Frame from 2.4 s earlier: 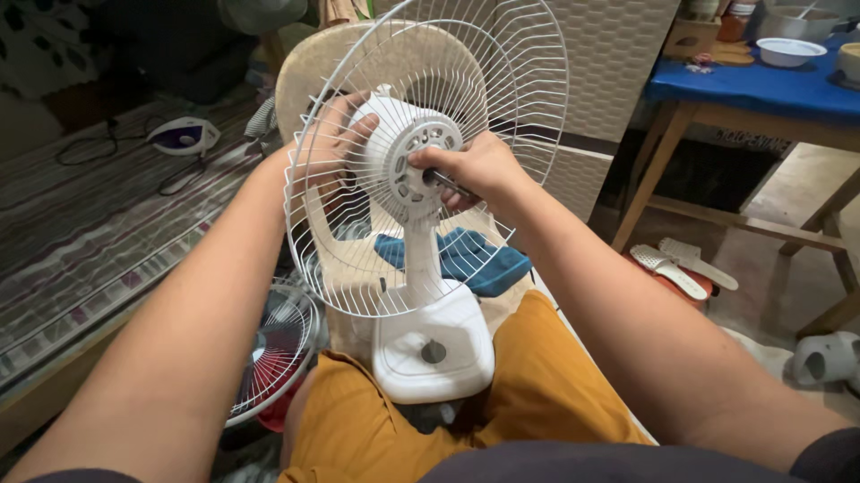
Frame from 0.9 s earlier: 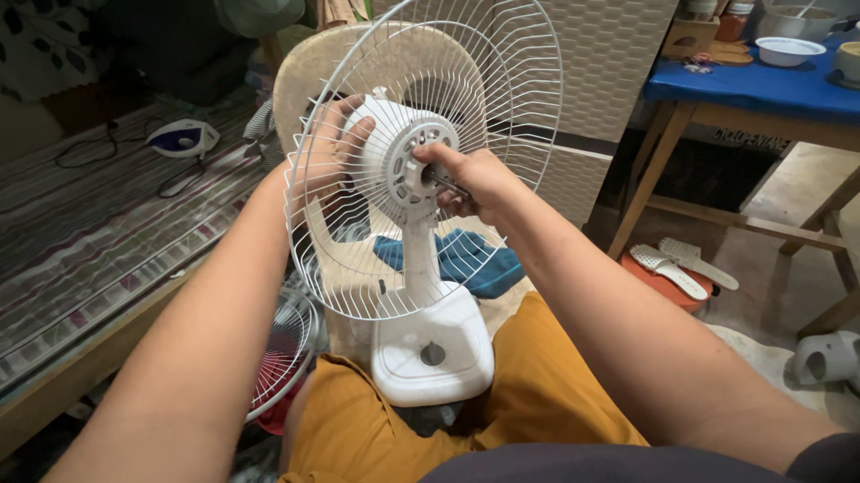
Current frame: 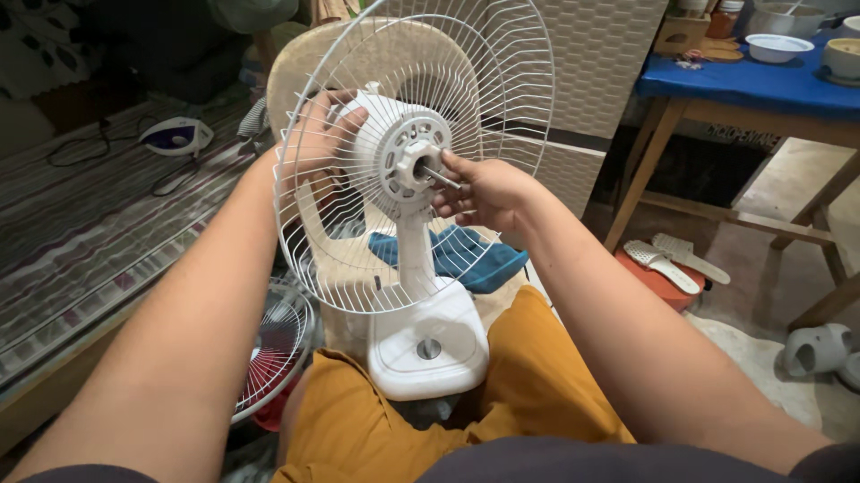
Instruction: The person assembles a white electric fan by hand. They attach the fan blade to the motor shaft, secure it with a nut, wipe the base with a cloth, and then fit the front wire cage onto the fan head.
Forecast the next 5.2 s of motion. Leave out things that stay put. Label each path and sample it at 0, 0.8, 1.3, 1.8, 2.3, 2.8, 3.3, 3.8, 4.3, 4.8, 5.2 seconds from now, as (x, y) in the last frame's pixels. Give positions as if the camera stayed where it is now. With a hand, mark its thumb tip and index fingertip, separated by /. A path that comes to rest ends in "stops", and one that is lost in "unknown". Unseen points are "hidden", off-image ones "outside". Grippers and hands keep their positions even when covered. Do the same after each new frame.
white plastic guard lock nut: (418, 166) (418, 165) (414, 156) (412, 152) (408, 160) (404, 161) (408, 158) (405, 159) (405, 148) (407, 157) (406, 162)
right hand: (445, 149)/(439, 187) (418, 154)/(444, 173) (396, 172)/(433, 167) (395, 173)/(436, 162) (397, 153)/(414, 163) (400, 131)/(419, 159) (412, 129)/(417, 159) (412, 131)/(413, 155) (387, 151)/(431, 154) (399, 152)/(425, 152) (401, 155)/(423, 160)

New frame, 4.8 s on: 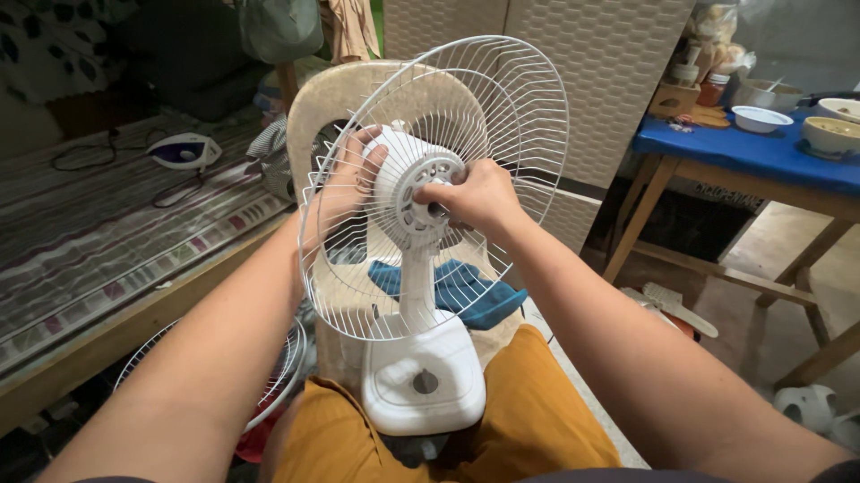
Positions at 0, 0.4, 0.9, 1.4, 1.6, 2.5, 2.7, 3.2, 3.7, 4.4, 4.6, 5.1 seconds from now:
white electric fan with rear wire guard: (418, 255) (414, 256) (416, 252) (404, 256) (409, 256) (409, 254) (410, 246) (404, 225) (409, 233) (447, 223) stops
left hand: (382, 150)/(375, 131) (383, 152)/(377, 133) (387, 148)/(382, 129) (327, 264)/(312, 213) (309, 249)/(307, 207) (295, 249)/(291, 207) (306, 247)/(297, 208) (319, 234)/(301, 194) (346, 252)/(316, 219) (244, 376)/(238, 361) (227, 367)/(222, 352) (250, 347)/(231, 333)
right hand: (422, 196)/(444, 198) (422, 199)/(441, 205) (428, 187)/(434, 204) (517, 223)/(532, 217) (522, 247)/(525, 227) (495, 282)/(503, 260) (490, 274)/(498, 251) (485, 237)/(487, 218) (478, 266)/(480, 254) (298, 362)/(295, 365) (295, 363)/(291, 367) (290, 355)/(286, 359)

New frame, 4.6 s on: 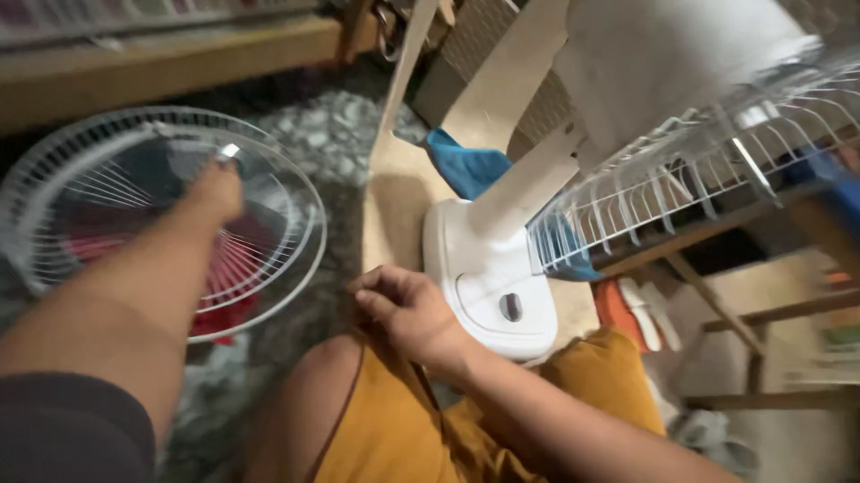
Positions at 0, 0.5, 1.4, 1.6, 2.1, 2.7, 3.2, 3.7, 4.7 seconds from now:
translucent grey fan blade: (168, 208) (168, 208) (168, 208) (168, 208) (181, 198) (268, 144) hidden outside outside
black blade cap nut: hidden hidden (232, 168) (324, 248) (368, 269) (416, 321) (817, 439) hidden hidden
left hand: (232, 197)/(231, 174) (269, 187)/(249, 157) (242, 181)/(250, 174) (296, 241)/(290, 221) (212, 223)/(184, 191) (247, 190)/(249, 137) unknown
right hand: (365, 298)/(355, 296) (354, 272)/(345, 273) (331, 230)/(324, 220) (316, 209)/(293, 217) (368, 241)/(340, 251) (420, 302)/(388, 294) outside outside (823, 297)/(761, 297)

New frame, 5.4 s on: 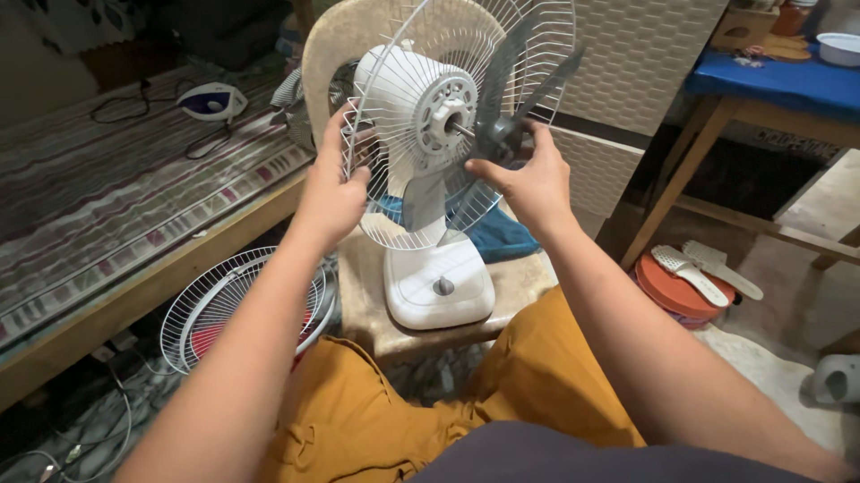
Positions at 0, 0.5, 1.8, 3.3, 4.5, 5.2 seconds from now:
white electric fan with rear wire guard: (425, 168) (430, 174) (432, 171) (438, 171) stops
left hand: (364, 175)/(350, 104) (361, 183)/(358, 103) (380, 187)/(365, 106) (437, 63)/(409, 28) stops
right hand: (470, 167)/(519, 124) (476, 180)/(519, 109) (491, 143)/(500, 138) (525, 109)/(490, 151) (488, 165)/(520, 137) (491, 157)/(524, 111)

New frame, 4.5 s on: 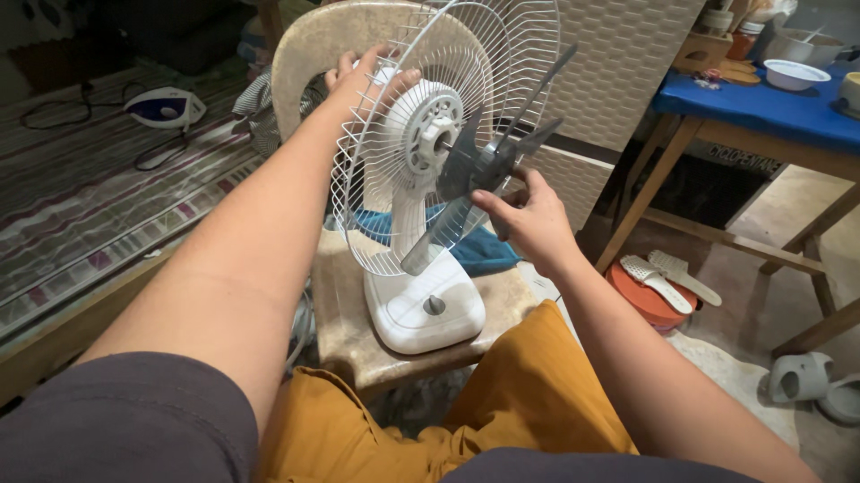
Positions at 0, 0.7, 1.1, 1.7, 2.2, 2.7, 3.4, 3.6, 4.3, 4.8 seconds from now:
white electric fan with rear wire guard: (410, 188) (411, 188) (408, 188) (395, 188) (393, 188) (392, 189) (392, 190) (393, 189) (397, 189) (402, 188)
translucent grey fan blade: (493, 165) (496, 160) (499, 159) (496, 153) (496, 150) (495, 147) (471, 143) (466, 138) (463, 136) (464, 146)
right hand: (474, 197)/(504, 166) (478, 189)/(507, 141) (484, 178)/(497, 149) (479, 177)/(484, 146) (467, 175)/(489, 146) (468, 181)/(493, 133) (447, 181)/(481, 105) (445, 174)/(475, 112) (444, 167)/(479, 113) (451, 142)/(455, 146)

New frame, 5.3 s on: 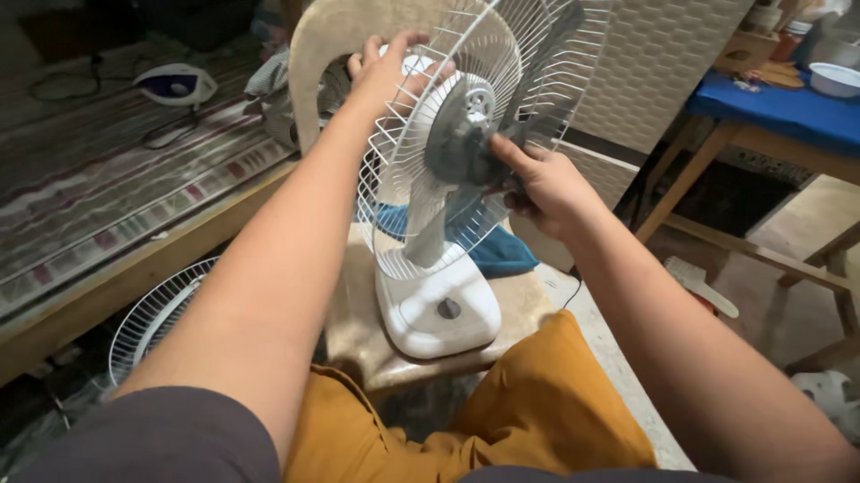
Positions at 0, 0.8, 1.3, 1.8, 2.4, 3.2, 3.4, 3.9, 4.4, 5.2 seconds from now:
white electric fan with rear wire guard: (431, 190) hidden hidden (451, 176) stops
translucent grey fan blade: (490, 154) (498, 138) (515, 135) (505, 135) (494, 148) (493, 153) stops
black blade cap nut: hidden hidden hidden (567, 235) (525, 165) stops
right hand: (493, 137)/(488, 154) (479, 161)/(493, 127) (504, 165)/(533, 121) (582, 218)/(558, 215) (510, 175)/(531, 140) (511, 182)/(535, 162) (510, 186)/(532, 161) (513, 189)/(536, 165) (517, 185)/(535, 166) (520, 178)/(536, 169)

